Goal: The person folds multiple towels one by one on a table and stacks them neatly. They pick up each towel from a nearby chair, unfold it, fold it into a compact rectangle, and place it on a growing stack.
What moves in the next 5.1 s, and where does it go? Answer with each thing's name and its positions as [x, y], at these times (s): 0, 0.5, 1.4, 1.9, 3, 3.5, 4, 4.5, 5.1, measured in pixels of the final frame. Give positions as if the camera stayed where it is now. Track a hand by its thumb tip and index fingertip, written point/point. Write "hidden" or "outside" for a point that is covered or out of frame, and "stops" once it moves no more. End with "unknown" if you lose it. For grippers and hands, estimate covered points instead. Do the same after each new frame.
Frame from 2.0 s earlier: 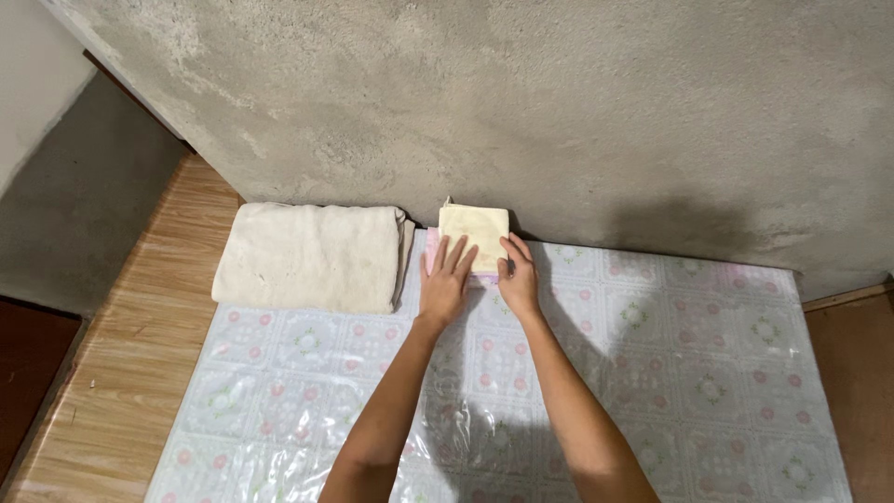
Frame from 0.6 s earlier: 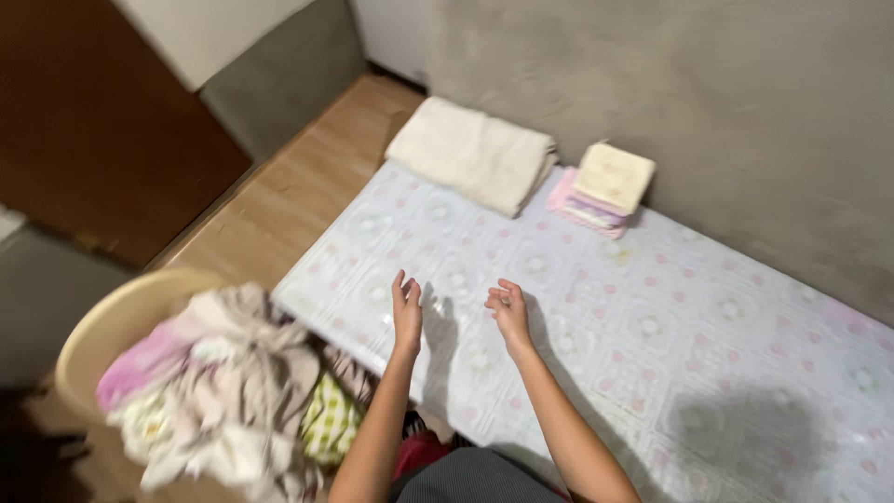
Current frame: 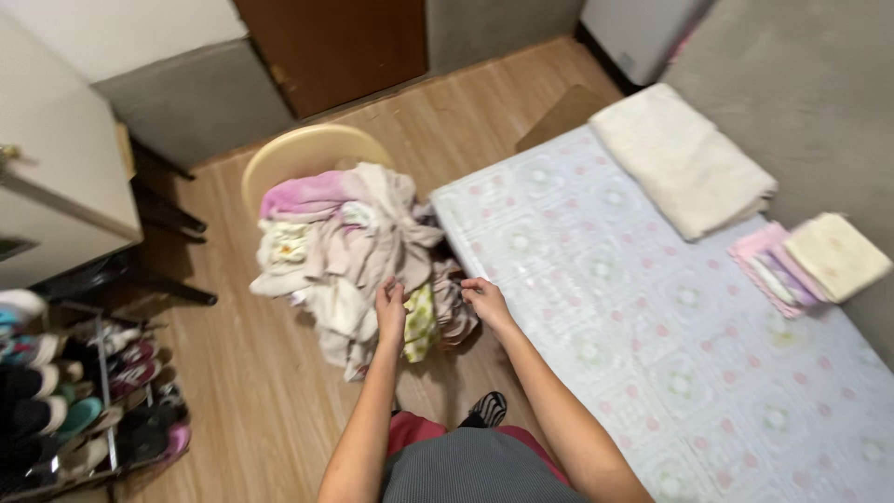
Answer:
small white towel with green stripe: [359, 215] [359, 215] [347, 204] [327, 211] [395, 245] [511, 268] [616, 295] [624, 300] [691, 236]
left hand: [399, 285]/[393, 277] [330, 267]/[335, 264] [339, 245]/[332, 232] [328, 216]/[325, 198] [395, 228]/[407, 221] [465, 199]/[476, 196] [586, 221]/[564, 233] [589, 220]/[573, 222] [617, 187]/[607, 199]
right hand: [465, 291]/[463, 285] [377, 263]/[384, 253] [360, 221]/[357, 217] [339, 208]/[335, 205] [407, 236]/[413, 249] [578, 286]/[587, 252] [735, 315]/[740, 295] [712, 329]/[712, 316] [750, 314]/[755, 305]

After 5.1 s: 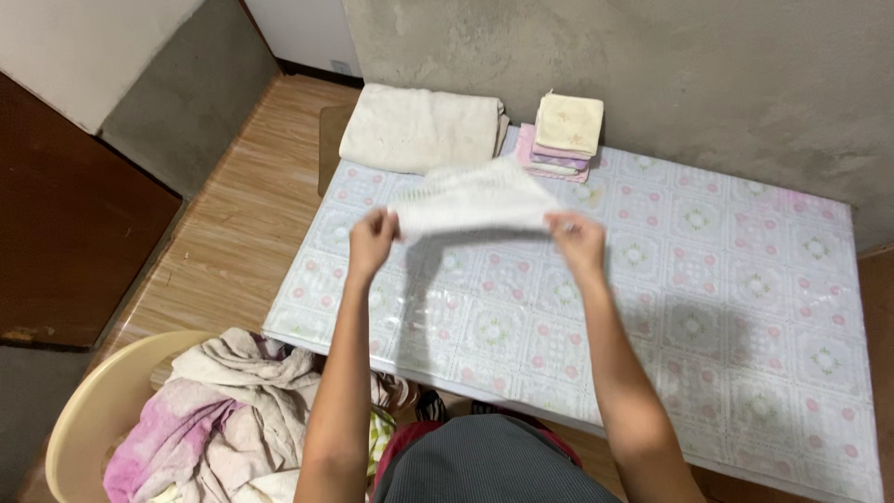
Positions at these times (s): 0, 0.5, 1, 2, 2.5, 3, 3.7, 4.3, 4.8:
small white towel with green stripe: [472, 204] [468, 257] [476, 256] [487, 276] [487, 274] [486, 277] [488, 246] [484, 247] [487, 265]
left hand: [392, 213]/[395, 225] [414, 288]/[405, 294] [405, 291]/[410, 272] [424, 325]/[423, 301] [419, 342]/[425, 293] [418, 324]/[425, 279] [447, 259]/[433, 215] [427, 272]/[433, 252] [435, 309]/[430, 279]
right hand: [552, 226]/[549, 218] [520, 285]/[532, 279] [541, 286]/[534, 278] [539, 333]/[534, 324] [523, 347]/[536, 308] [530, 346]/[537, 303] [536, 258]/[542, 238] [534, 269]/[529, 247] [534, 292]/[545, 268]

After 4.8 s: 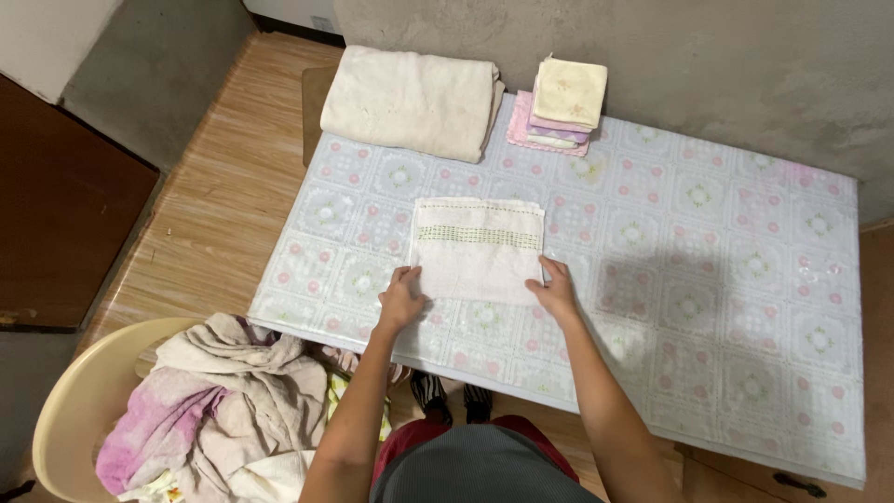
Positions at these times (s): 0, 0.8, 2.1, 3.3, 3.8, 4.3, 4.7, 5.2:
small white towel with green stripe: [478, 250] [471, 258] [462, 268] stops
left hand: [424, 299]/[418, 267] [400, 288]/[402, 276] [398, 252]/[392, 254] [454, 282]/[449, 255] [440, 251]/[438, 247] [442, 250]/[439, 242] [463, 278]/[460, 251] [472, 286]/[459, 256]
right hand: [527, 278]/[540, 253] [532, 292]/[528, 284] [524, 246]/[528, 251] [481, 279]/[482, 256] [494, 248]/[490, 233] [505, 248]/[504, 237] [498, 262]/[500, 242] [498, 262]/[515, 256]

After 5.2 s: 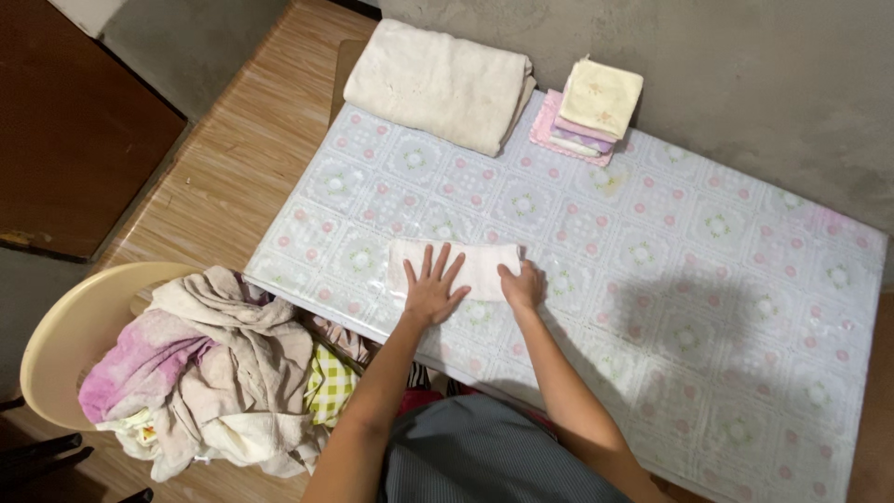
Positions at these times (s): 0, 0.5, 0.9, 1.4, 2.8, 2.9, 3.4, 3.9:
small white towel with green stripe: [458, 271] [458, 274] [446, 270] [422, 262] [421, 260] [422, 255] [492, 240] [561, 186]
left hand: [469, 287]/[460, 255] [475, 301]/[468, 255] [422, 265]/[427, 261] [375, 245]/[398, 257] [404, 253]/[393, 254] [401, 242]/[389, 234] [475, 229]/[458, 191] [528, 205]/[549, 168]
right hand: [499, 267]/[517, 264] [512, 265]/[529, 248] [491, 258]/[493, 239] [391, 281]/[394, 230] [436, 255]/[441, 240] [436, 251]/[440, 233] [515, 225]/[513, 217] [582, 190]/[599, 184]

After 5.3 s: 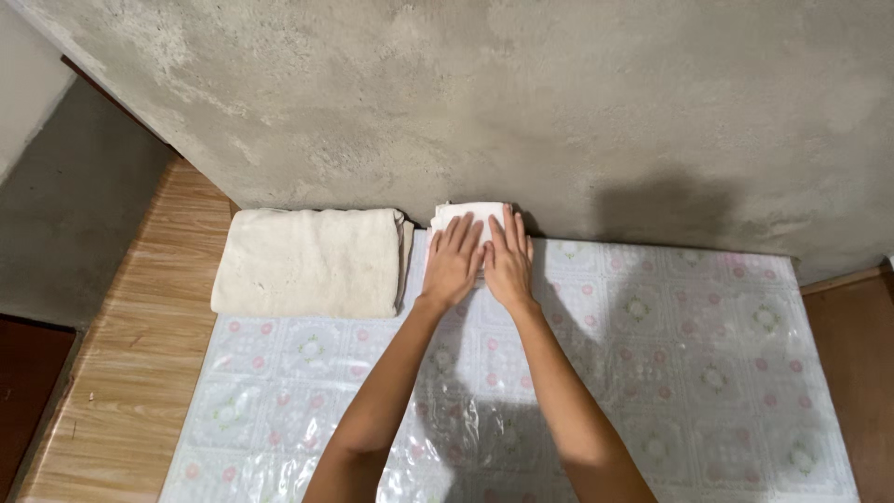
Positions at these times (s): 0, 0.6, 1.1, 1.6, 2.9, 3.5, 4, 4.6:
left hand: [480, 250]/[478, 223] [479, 242]/[477, 215] [430, 316]/[414, 292] [389, 432]/[362, 410] outside outside outside outside
right hand: [488, 245]/[494, 218] [492, 235]/[501, 210] [476, 342]/[490, 323] [431, 446]/[433, 427] outside outside outside outside

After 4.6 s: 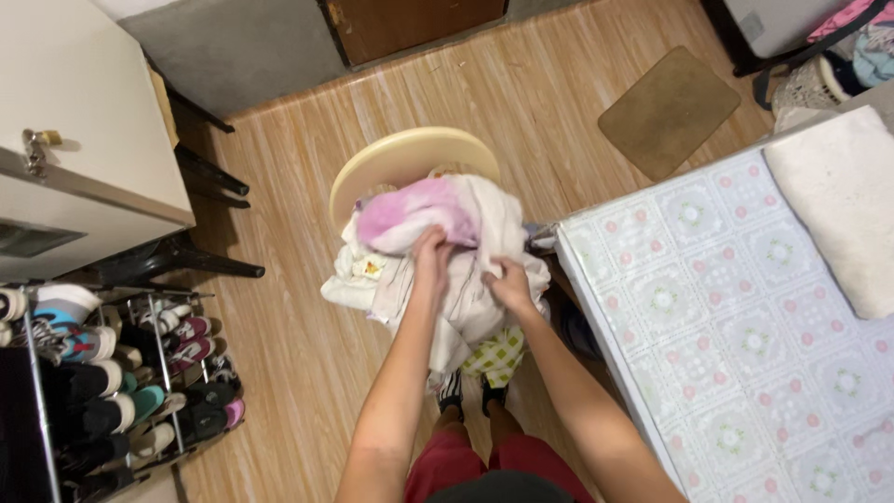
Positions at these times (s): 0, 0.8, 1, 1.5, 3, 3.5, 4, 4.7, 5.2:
pink and white towel: [415, 218] [460, 241] [447, 273] [442, 288] [739, 461] [816, 478] outside [836, 405] [814, 411]
left hand: [440, 234]/[439, 224] [376, 240]/[403, 230] [406, 245]/[411, 229] [416, 301]/[430, 270] [752, 462]/[756, 435] [851, 483]/[867, 483] outside [838, 335]/[843, 319] [738, 356]/[734, 322]
right hand: [482, 273]/[491, 257] [493, 228]/[477, 214] [478, 298]/[465, 276] [486, 258]/[464, 256] [889, 477]/[872, 444] outside outside outside outside

